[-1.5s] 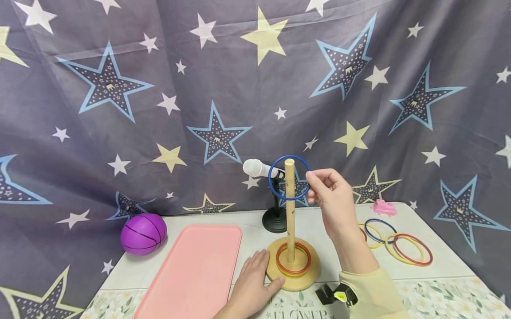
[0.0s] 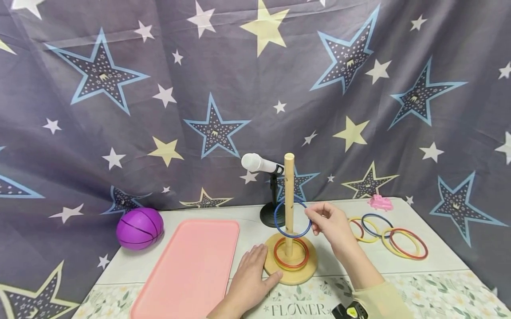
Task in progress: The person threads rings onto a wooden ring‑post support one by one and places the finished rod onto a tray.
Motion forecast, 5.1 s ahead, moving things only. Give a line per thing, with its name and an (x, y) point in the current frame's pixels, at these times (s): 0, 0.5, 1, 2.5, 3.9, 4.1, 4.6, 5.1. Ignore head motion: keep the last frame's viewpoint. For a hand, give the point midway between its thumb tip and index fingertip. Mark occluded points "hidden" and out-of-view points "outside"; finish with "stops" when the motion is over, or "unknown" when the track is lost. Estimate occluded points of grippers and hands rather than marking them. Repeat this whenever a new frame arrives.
blue plastic ring: (293, 218) (294, 231) (295, 240) (291, 251) stops
right hand: (301, 210) (300, 221) (299, 229) (295, 241) (300, 234) (308, 228) (329, 221) (345, 216)

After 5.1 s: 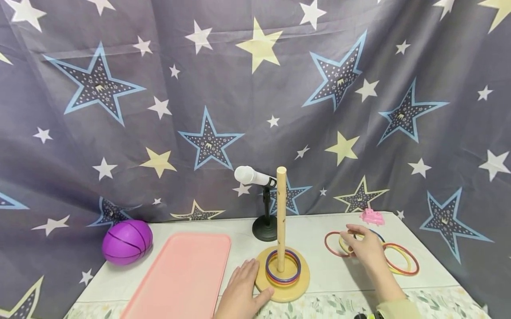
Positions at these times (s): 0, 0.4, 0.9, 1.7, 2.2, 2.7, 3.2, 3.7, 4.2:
yellow plastic ring: (352, 242) (352, 242) (352, 242) (350, 240) (347, 239) (342, 226) (337, 216) (329, 209) (323, 203)
right hand: (338, 229) (339, 234) (337, 240) (335, 248) (335, 244) (338, 225) (339, 214) (337, 205) (334, 202)

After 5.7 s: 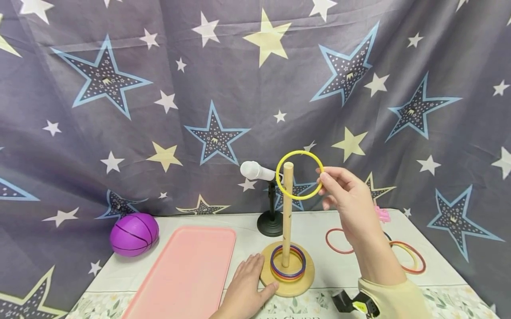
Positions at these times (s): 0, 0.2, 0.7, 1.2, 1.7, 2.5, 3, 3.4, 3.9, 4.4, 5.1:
yellow plastic ring: (300, 175) (294, 177) (289, 186) (289, 201) (289, 212) (289, 227) (289, 240) (291, 246) (289, 255) stops
right hand: (312, 175) (307, 176) (300, 185) (299, 199) (299, 208) (296, 218) (296, 232) (296, 238) (293, 244) stops

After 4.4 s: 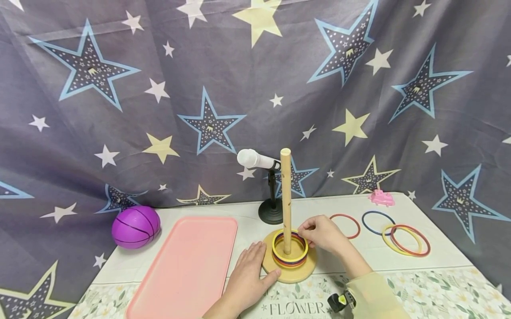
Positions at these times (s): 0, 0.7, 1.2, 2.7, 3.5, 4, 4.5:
right hand: (293, 234) (293, 234) (296, 230) (342, 211) (342, 216) (341, 222) (341, 226)

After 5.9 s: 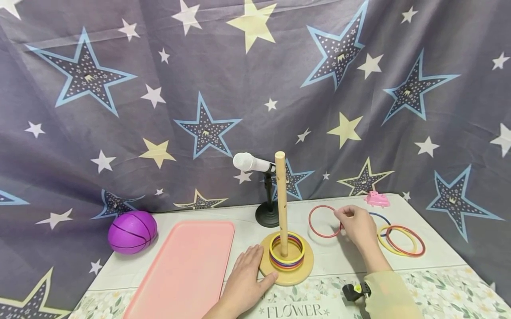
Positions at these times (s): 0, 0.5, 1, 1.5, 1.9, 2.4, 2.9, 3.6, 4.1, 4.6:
red plastic ring: (325, 222) (324, 206) (329, 189) (330, 176) (319, 171) (301, 166) (287, 161) (283, 169) (283, 185) (284, 194)
right hand: (331, 212) (331, 198) (335, 179) (336, 165) (325, 159) (309, 153) (296, 152) (293, 161) (293, 177) (293, 187)

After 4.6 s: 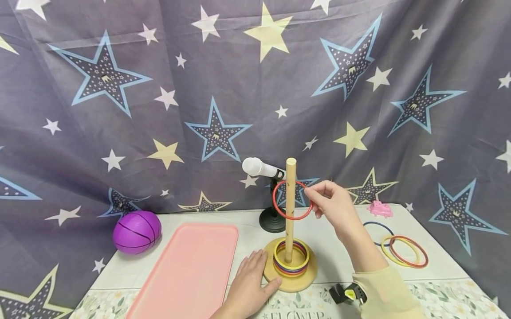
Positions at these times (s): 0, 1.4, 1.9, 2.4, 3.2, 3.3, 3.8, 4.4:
red plastic ring: (293, 199) (293, 230) (294, 242) (294, 249) stops
right hand: (301, 192) (299, 221) (297, 232) (297, 237) stops

